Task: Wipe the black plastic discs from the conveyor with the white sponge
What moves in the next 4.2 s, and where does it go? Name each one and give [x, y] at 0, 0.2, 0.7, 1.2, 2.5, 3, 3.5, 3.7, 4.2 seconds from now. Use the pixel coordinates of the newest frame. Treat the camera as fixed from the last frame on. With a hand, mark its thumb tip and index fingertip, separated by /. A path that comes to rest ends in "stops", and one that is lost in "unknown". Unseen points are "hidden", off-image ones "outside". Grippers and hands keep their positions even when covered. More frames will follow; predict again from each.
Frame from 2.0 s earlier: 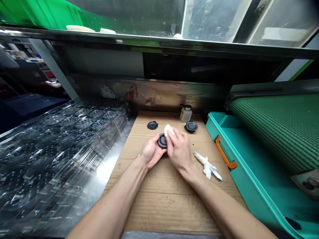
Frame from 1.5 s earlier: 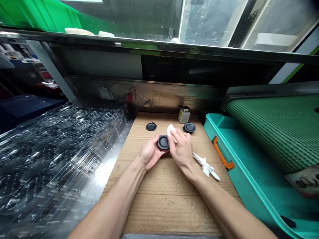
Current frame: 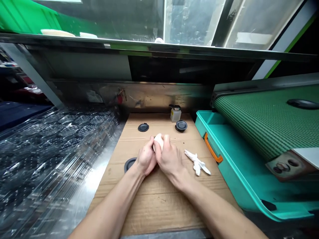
black plastic disc: [156, 141] [155, 140] [154, 139] [150, 140] [145, 139] [158, 152] [162, 157] [163, 158] [165, 157]
white half-round sponge: [158, 141] [159, 141] [158, 141] [168, 137] [165, 150] [166, 154] stops
twisted white cloth: [197, 163] [197, 163] [197, 163] [197, 163] hidden [179, 160] [171, 159] [172, 159] [175, 158]
left hand: [155, 135]/[163, 132] [155, 136]/[163, 132] [150, 135]/[160, 131] [145, 131]/[151, 126] [140, 129]/[151, 132] [158, 141]/[166, 149] [161, 145]/[166, 160] [164, 145]/[168, 161] [166, 145]/[168, 162]
right hand: [161, 138]/[165, 135] [160, 139]/[163, 136] [158, 141]/[161, 138] [170, 135]/[172, 133] [169, 137]/[170, 140] [170, 145]/[167, 149] [167, 151]/[168, 156] [167, 150]/[165, 153] [170, 151]/[171, 156]

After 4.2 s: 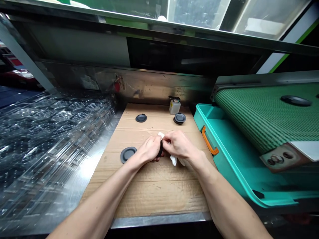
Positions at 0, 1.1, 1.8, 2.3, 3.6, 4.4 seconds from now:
black plastic disc: [160, 149] [154, 135] [158, 137] [132, 128] [138, 187] [138, 187]
black plastic disc: [128, 155] [128, 155] [128, 155] [128, 155] [128, 160] [128, 128]
twisted white cloth: [170, 150] [175, 143] [184, 151] [187, 143] [186, 148] hidden
left hand: [162, 137]/[163, 154] [153, 125]/[159, 127] [167, 142]/[152, 117] [129, 119]/[134, 127] [140, 160]/[136, 144] [136, 123]/[138, 126]
right hand: [165, 144]/[166, 148] [174, 128]/[173, 131] [185, 137]/[185, 139] [157, 147]/[158, 140] [183, 143]/[188, 143] [177, 100]/[175, 100]

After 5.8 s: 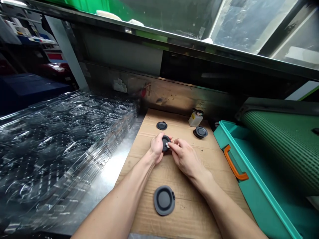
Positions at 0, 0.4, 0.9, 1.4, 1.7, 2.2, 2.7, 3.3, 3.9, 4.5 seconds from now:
white half-round sponge: [193, 156] [193, 156] [193, 156] [193, 156] [193, 156] [193, 156] [193, 156] [184, 151] [180, 151] [180, 149]
twisted white cloth: [168, 145] [168, 145] [169, 148] [168, 149] [172, 146] [170, 150] [184, 136] [220, 167] stops
left hand: [164, 133]/[170, 138] [164, 133]/[171, 137] [167, 136]/[171, 139] [167, 136]/[171, 138] [167, 136]/[171, 139] [167, 137]/[171, 139] [167, 135]/[172, 137] [159, 128]/[166, 133] [154, 131]/[161, 131] [160, 131]/[166, 132]
right hand: [171, 152]/[165, 147] [173, 151]/[167, 146] [170, 151]/[167, 150] [170, 150]/[167, 149] [171, 150]/[167, 150] [171, 150]/[168, 151] [186, 140]/[182, 141] [182, 155]/[182, 147] [178, 154]/[178, 146] [177, 152]/[180, 139]

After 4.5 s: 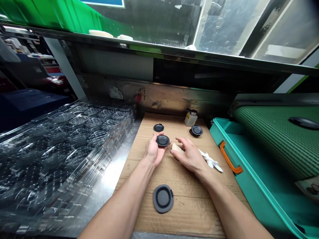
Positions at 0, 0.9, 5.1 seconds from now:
black plastic disc: [163, 199] [163, 199] [144, 166]
white half-round sponge: [176, 148] [183, 139] [194, 151]
left hand: [156, 133]/[162, 133] [158, 132]/[165, 130] [145, 176]/[144, 157]
right hand: [173, 151]/[175, 139] [180, 144]/[180, 140] [179, 154]/[181, 146]

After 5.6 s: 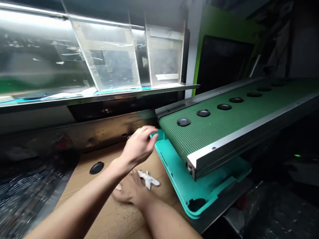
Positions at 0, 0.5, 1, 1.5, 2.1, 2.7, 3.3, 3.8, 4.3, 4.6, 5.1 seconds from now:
black plastic disc: [183, 122] [151, 139] [101, 184] [104, 187] [103, 185] [112, 187] [113, 187] [115, 182] [112, 184] [103, 182] [101, 183]
white half-round sponge: [119, 188] [113, 186] [107, 184] [106, 175] [113, 183] [124, 185] [118, 176] [110, 186] [118, 173] [126, 181] [132, 183]
twisted white cloth: [149, 179] [149, 179] [149, 179] [149, 179] [149, 179] [149, 179] [149, 179] [149, 179] [149, 179] [149, 179] [150, 191]
left hand: [158, 137]/[158, 132] [156, 137]/[153, 132] [95, 178]/[105, 175] [97, 180]/[108, 175] [93, 178]/[105, 173] [107, 180]/[115, 176] [106, 181]/[115, 174] [104, 181]/[114, 174] [103, 181]/[112, 175] [91, 183]/[102, 173] [89, 182]/[99, 173]
right hand: [113, 190]/[115, 179] [118, 191]/[116, 180] [101, 194]/[99, 183] [99, 193]/[97, 185] [106, 195]/[107, 176] [115, 183]/[118, 183] [111, 179]/[116, 169] [109, 181]/[115, 170] [115, 175]/[121, 166] [123, 171]/[131, 173] [147, 182]/[146, 179]

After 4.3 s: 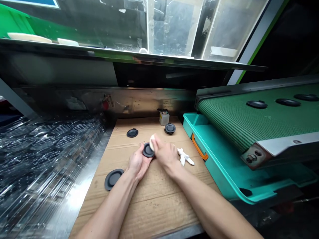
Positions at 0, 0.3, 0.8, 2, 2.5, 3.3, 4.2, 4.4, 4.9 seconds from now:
black plastic disc: [149, 150] [141, 146] [139, 147] [139, 147] [143, 147] [139, 148] [155, 160] [155, 162] [149, 151]
white half-round sponge: [153, 142] [160, 151] [164, 154] [157, 157] [148, 141] [161, 153] stops
twisted white cloth: [185, 157] [185, 157] [184, 166] [180, 158] [180, 158] [179, 164] [158, 157] [159, 158] [176, 165]
left hand: [143, 145]/[151, 142] [133, 143]/[142, 138] [131, 142]/[139, 137] [132, 143]/[140, 137] [139, 142]/[148, 139] [134, 144]/[147, 140] [152, 144]/[160, 157] [153, 144]/[161, 158] [160, 154]/[150, 139]
right hand: [154, 143]/[156, 137] [162, 141]/[166, 145] [179, 157]/[178, 155] [159, 157]/[158, 156] [148, 151]/[145, 145] [175, 151]/[175, 150] [157, 153]/[155, 156] [157, 154]/[155, 158] [169, 148]/[168, 144]

